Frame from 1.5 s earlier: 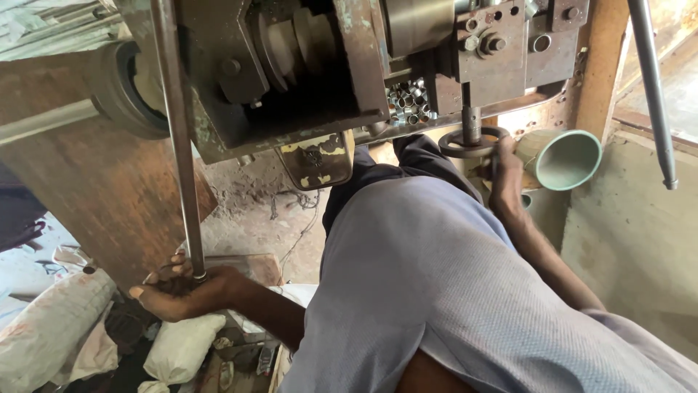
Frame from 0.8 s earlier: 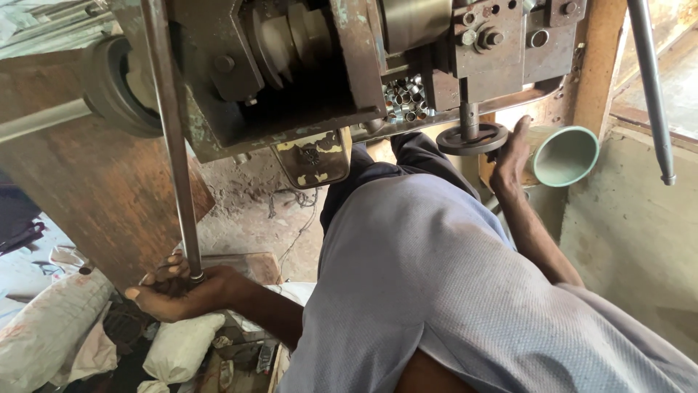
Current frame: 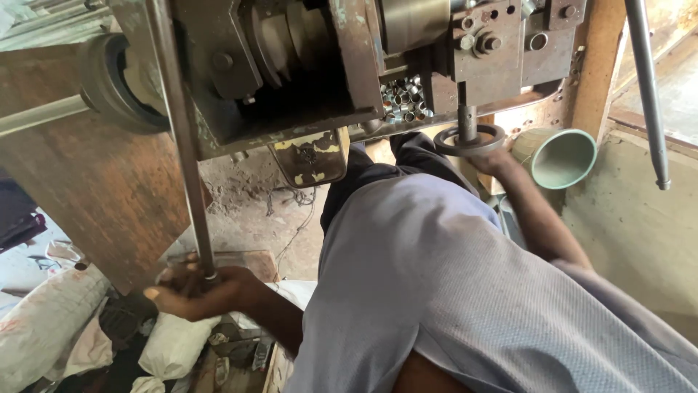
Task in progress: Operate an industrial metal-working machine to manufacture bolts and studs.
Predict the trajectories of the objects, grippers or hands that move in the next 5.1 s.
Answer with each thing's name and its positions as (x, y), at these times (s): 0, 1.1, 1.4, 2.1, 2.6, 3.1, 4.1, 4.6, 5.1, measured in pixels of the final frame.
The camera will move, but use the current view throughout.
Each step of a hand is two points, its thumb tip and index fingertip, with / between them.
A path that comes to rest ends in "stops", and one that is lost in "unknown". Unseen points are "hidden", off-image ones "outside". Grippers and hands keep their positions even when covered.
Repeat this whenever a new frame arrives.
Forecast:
left hand: (186, 261)/(150, 295) (169, 270)/(139, 286) (163, 279)/(144, 281) (171, 261)/(135, 295) (166, 271)/(140, 284) (173, 274)/(145, 286) (177, 266)/(138, 294) (201, 263)/(164, 296) (143, 291)/(143, 279)
right hand: (456, 148)/(451, 148) (534, 120)/(491, 126) (534, 116)/(488, 126) (480, 160)/(468, 157) (445, 161)/(439, 158) (475, 148)/(460, 158) (447, 148)/(445, 150) (461, 149)/(447, 146) (486, 153)/(482, 151)

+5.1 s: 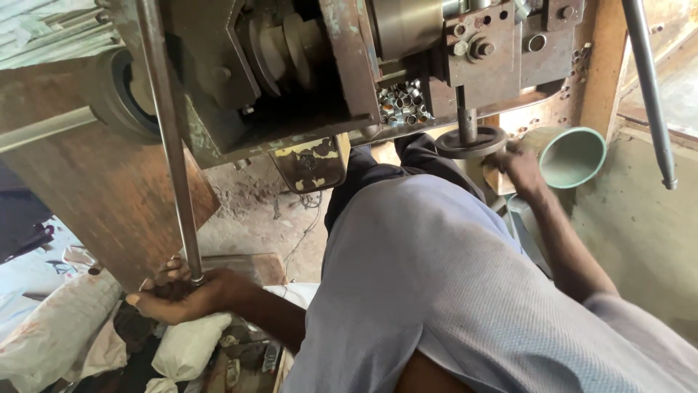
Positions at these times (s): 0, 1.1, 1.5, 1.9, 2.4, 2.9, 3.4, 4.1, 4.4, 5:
long steel lever: (170, 140) (172, 140) (170, 141) (164, 141) (188, 152) (229, 170) (265, 190) (268, 194) stops
round metal handwheel: (470, 143) (473, 142) (471, 142) (464, 144) (456, 140) (462, 157) stops
handful of small shiny metal rings: hidden hidden hidden (485, 1) (485, 1) (485, 1) outside outside outside outside
left hand: (140, 296)/(141, 284) (164, 277)/(133, 292) (179, 266)/(142, 290) (165, 273)/(132, 294) (198, 277)/(187, 273) (273, 246)/(250, 230) (299, 241)/(273, 228) stops
right hand: (483, 155)/(478, 153) (530, 123)/(491, 134) (463, 149)/(460, 142) (485, 151)/(469, 144) (446, 150)/(437, 148) (498, 107)/(539, 55) (497, 43)/outside outside outside outside

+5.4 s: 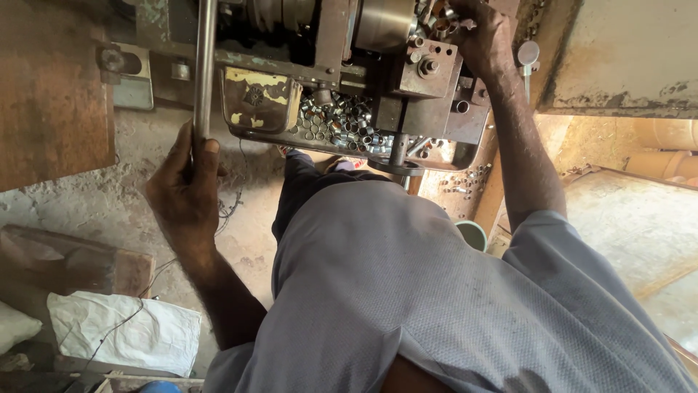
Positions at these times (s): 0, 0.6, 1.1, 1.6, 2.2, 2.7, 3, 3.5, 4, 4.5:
long steel lever: (205, 72) (204, 77) (201, 78) (201, 82) (203, 85) (201, 86) (207, 86) (209, 91) (206, 93) (205, 95)
handful of small shiny metal rings: (442, 22) (441, 24) (451, 17) (441, 21) (437, 20) (433, 19) (437, 21) (432, 21) (428, 20) hidden
right hand: (450, 29)/(455, 5) (459, 19)/(449, 7) (463, 37)/outside (456, 27)/outside (442, 38)/(442, 17) (421, 34)/outside (433, 34)/outside (442, 26)/(446, 9) (436, 25)/(438, 14) (436, 13)/(429, 14)

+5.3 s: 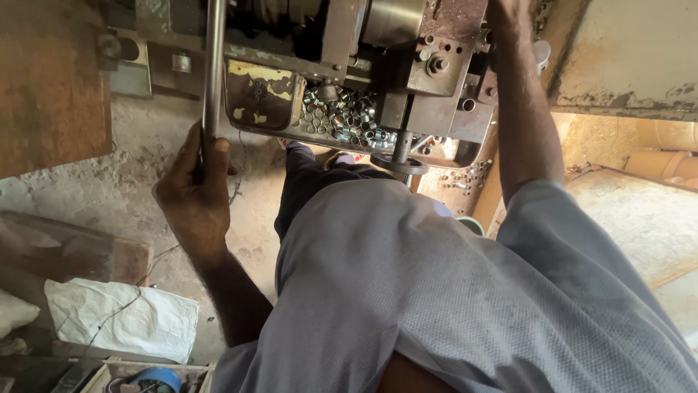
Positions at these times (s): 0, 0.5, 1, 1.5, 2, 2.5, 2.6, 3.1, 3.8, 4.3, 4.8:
long steel lever: (214, 74) (215, 67) (216, 58) (215, 56) (218, 56) (210, 60) (207, 62) (210, 68) (218, 72) (228, 69) (255, 65)
left hand: (223, 141)/(200, 116) (224, 143)/(204, 124) (226, 147)/(210, 127) (226, 145)/(211, 126) (227, 146)/(211, 127) (219, 148)/(204, 129) (217, 150)/(203, 131) (216, 146)/(203, 129) (223, 147)/(210, 129) (231, 158)/(226, 140) (259, 161)/(243, 133)

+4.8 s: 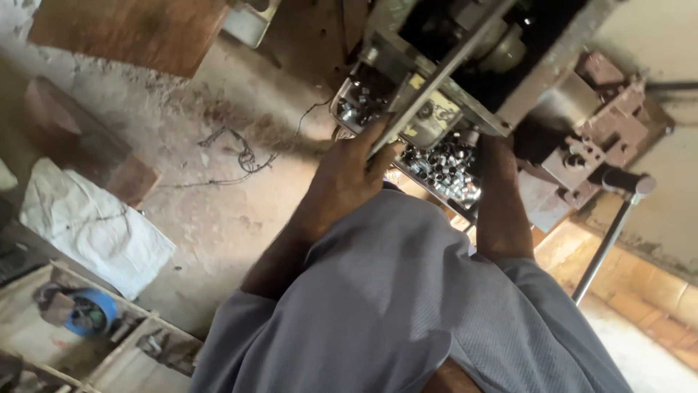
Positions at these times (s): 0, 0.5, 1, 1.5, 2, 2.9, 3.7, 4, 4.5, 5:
long steel lever: (445, 70) (431, 51) (411, 60) (414, 43) (426, 10) (369, 62) (310, 28) (297, 13) (332, 0) (338, 0)
round metal handwheel: hidden hidden hidden hidden hidden (426, 192) (435, 185) (472, 207) stops
left hand: (397, 146)/(393, 117) (381, 153)/(373, 125) (370, 158)/(359, 126) (392, 161)/(367, 103) (394, 171)/(367, 84) (349, 144)/(333, 98) (274, 92)/(255, 79) (295, 103)/(266, 86) (320, 99)/(297, 64) (314, 93)/(290, 69)
right hand: (444, 110)/(447, 101) (454, 108)/(454, 104) (459, 120)/(458, 121) (435, 137)/(444, 131) (436, 151)/(445, 144) (453, 203)/(457, 195) (438, 207)/(439, 202) (515, 238)/(512, 212) (567, 389)/outside (545, 382)/(580, 375)

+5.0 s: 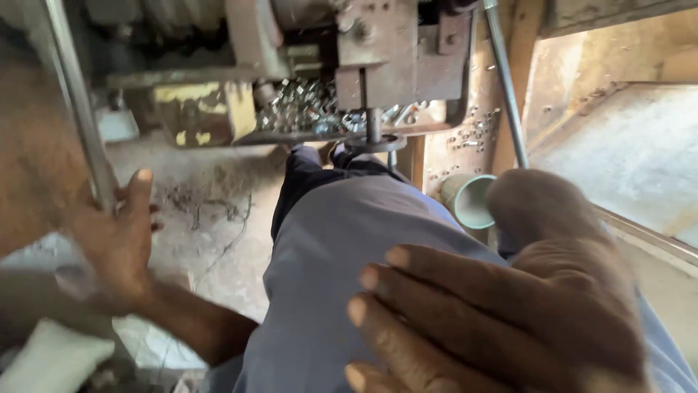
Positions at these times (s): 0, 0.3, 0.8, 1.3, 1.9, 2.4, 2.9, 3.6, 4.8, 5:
long steel lever: (79, 100) (20, 125) (67, 140) (72, 135) (68, 122) (68, 89) (63, 87) (67, 89) (62, 94) (62, 95)
round metal handwheel: (374, 143) (374, 143) (374, 143) (349, 148) (359, 148) (364, 135) (363, 134) (367, 142) (356, 130) (357, 133)
left hand: (144, 179)/(116, 177) (103, 203)/(83, 202) outside/(49, 240) (3, 273)/(30, 245) outside outside outside outside outside outside
right hand: (391, 306)/(423, 271) (256, 332)/(258, 288) (391, 184)/(412, 188) (368, 159)/(370, 159) (362, 167)/(362, 160) (338, 167)/(336, 164) (390, 170)/(387, 172) (390, 167)/(388, 170) (425, 142)/(395, 157) (424, 142)/(396, 155)

